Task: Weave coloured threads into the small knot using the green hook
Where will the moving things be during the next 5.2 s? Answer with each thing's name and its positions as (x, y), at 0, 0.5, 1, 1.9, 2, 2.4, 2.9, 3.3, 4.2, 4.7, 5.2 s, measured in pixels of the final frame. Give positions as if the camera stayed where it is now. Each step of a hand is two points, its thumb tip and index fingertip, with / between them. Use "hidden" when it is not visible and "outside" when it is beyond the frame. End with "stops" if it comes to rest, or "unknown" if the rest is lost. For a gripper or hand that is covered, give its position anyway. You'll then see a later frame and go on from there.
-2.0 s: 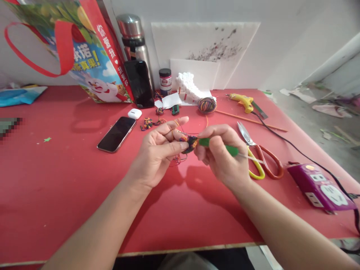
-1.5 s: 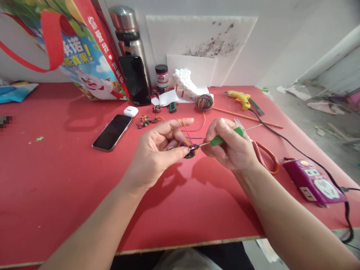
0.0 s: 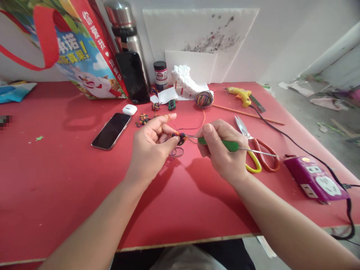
green-handled crochet hook: (219, 143) (211, 150) (206, 148) (189, 154) (189, 155) (192, 157) (199, 155) (214, 141) (212, 138) (204, 136) (203, 135)
small multicoloured thread knot: (179, 138) (177, 138) (179, 137) (174, 133) (174, 132) (172, 130) (171, 131) (174, 137) (188, 143) (180, 135) (179, 137)
left hand: (185, 136)/(178, 118) (183, 135)/(173, 119) (187, 135)/(175, 119) (177, 133)/(171, 110) (177, 133)/(171, 109) (173, 130)/(174, 110) (168, 130)/(172, 108) (173, 136)/(186, 116) (191, 143)/(188, 124) (191, 140)/(183, 118) (181, 129)/(179, 119)
right hand: (203, 123)/(199, 142) (194, 133)/(192, 146) (190, 138)/(189, 144) (178, 148)/(172, 136) (178, 148)/(172, 136) (181, 149)/(171, 138) (184, 146)/(176, 141) (192, 138)/(190, 143) (204, 132)/(196, 135) (195, 129)/(191, 130) (194, 129)/(189, 129)

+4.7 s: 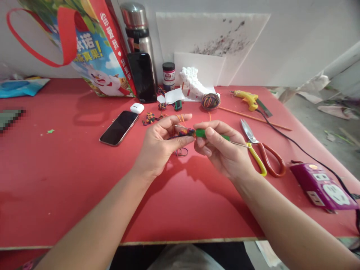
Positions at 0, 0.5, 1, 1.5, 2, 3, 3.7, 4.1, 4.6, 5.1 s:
green-handled crochet hook: (213, 136) (211, 135) (211, 133) (209, 133) (211, 133) (208, 133) (207, 135) (207, 136) (204, 141) (201, 145)
left hand: (199, 139)/(192, 117) (190, 128)/(187, 119) (190, 128)/(187, 112) (193, 137)/(183, 113) (194, 135)/(184, 109) (193, 130)/(180, 110) (193, 130)/(182, 107) (192, 128)/(179, 104) (193, 129)/(179, 109) (195, 132)/(177, 106)
right hand: (205, 128)/(199, 129) (203, 128)/(197, 128) (205, 127)/(198, 126) (201, 130)/(196, 126) (204, 126)/(198, 126) (201, 126)/(195, 127) (198, 129)/(194, 128) (198, 129)/(193, 129) (195, 132)/(193, 130) (192, 139)/(188, 131)

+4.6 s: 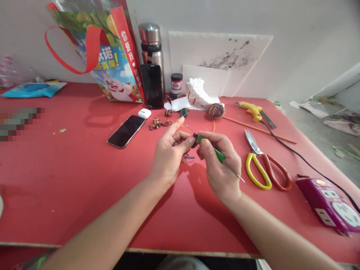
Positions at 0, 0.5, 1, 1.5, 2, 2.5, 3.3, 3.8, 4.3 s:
green-handled crochet hook: (210, 148) (207, 152) (215, 149) (216, 149) (218, 150) (221, 150) (228, 149) (224, 143) (216, 144)
small multicoloured thread knot: (193, 140) (193, 142) (195, 141) (192, 140) (189, 137) (186, 137) (184, 142) (203, 142) (196, 144)
left hand: (200, 136)/(186, 116) (202, 139)/(184, 113) (200, 137)/(189, 110) (197, 136)/(186, 109) (192, 134)/(186, 109) (189, 136)/(185, 108) (187, 140)/(192, 115) (207, 143)/(201, 116) (204, 140)/(198, 119)
right hand: (201, 139)/(200, 137) (198, 145)/(195, 138) (203, 145)/(200, 137) (204, 145)/(201, 138) (205, 145)/(202, 139) (207, 145)/(202, 141) (214, 145)/(210, 141) (219, 134)/(211, 137) (212, 134)/(206, 137)

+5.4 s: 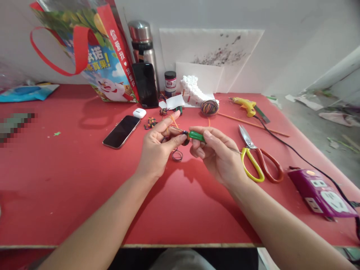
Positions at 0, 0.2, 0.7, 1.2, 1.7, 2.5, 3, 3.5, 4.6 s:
green-handled crochet hook: (204, 139) (205, 138) (203, 138) (200, 143) (198, 145) (201, 144) (202, 144) (202, 145) (204, 146)
small multicoloured thread knot: (185, 138) (186, 137) (183, 138) (184, 138) (181, 138) (180, 135) (176, 133) (173, 133) (167, 130)
left hand: (190, 135)/(181, 112) (189, 135)/(181, 110) (189, 135)/(180, 110) (190, 133)/(177, 112) (188, 134)/(179, 115) (184, 131)/(177, 115) (181, 131)/(174, 112) (179, 129)/(173, 112) (172, 129)/(172, 109)
right hand: (203, 131)/(194, 131) (203, 129)/(195, 128) (200, 134)/(193, 130) (194, 138)/(188, 131) (192, 147)/(185, 131) (195, 144)/(186, 130) (195, 145)/(187, 131) (195, 145)/(187, 132) (196, 145)/(188, 135)

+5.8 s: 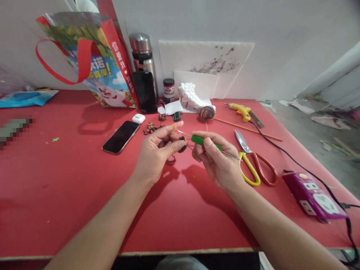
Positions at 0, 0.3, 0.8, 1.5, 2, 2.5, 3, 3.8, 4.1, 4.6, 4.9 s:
small multicoloured thread knot: (182, 144) (182, 145) (181, 146) (191, 144) (193, 145) (190, 148) (193, 144) (190, 145) (189, 145) (187, 146) (188, 148)
left hand: (189, 140)/(184, 123) (188, 140)/(183, 123) (192, 148)/(187, 126) (196, 151)/(188, 128) (197, 151)/(190, 129) (191, 146)/(189, 132) (196, 148)/(189, 131) (190, 142)/(187, 133) stops
right hand: (204, 139)/(196, 135) (202, 140)/(194, 137) (195, 142)/(189, 141) (197, 137)/(193, 135) (195, 140)/(196, 136) (193, 149)/(196, 143) (196, 140)/(195, 137) (194, 143)/(196, 141) (192, 143)/(194, 142) (190, 146)/(190, 141) (192, 142)/(188, 142)

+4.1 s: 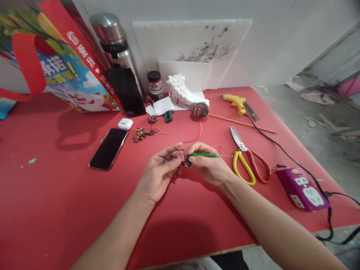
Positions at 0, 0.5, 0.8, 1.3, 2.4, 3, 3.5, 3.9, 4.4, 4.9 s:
green-handled crochet hook: (203, 155) (201, 161) (203, 161) (204, 165) (197, 175) (195, 179) (195, 182) (198, 172) (188, 164) (190, 167)
small multicoloured thread knot: (185, 160) (183, 161) (184, 163) (183, 163) (181, 165) (179, 167) (179, 170) (179, 163) stops
left hand: (184, 160)/(181, 146) (185, 161)/(178, 145) (184, 160)/(180, 145) (189, 162)/(177, 141) (188, 159)/(176, 134) (188, 160)/(175, 130) (189, 167)/(180, 134) (185, 161)/(168, 127) (183, 156)/(158, 125) (185, 160)/(161, 125)
right hand: (188, 160)/(190, 155) (186, 162)/(185, 155) (188, 157)/(184, 157) (188, 162)/(182, 161) (186, 170)/(178, 164) (185, 173)/(176, 163) (185, 176)/(178, 167) (193, 168)/(180, 165) (189, 166)/(181, 154) (187, 168)/(178, 156)

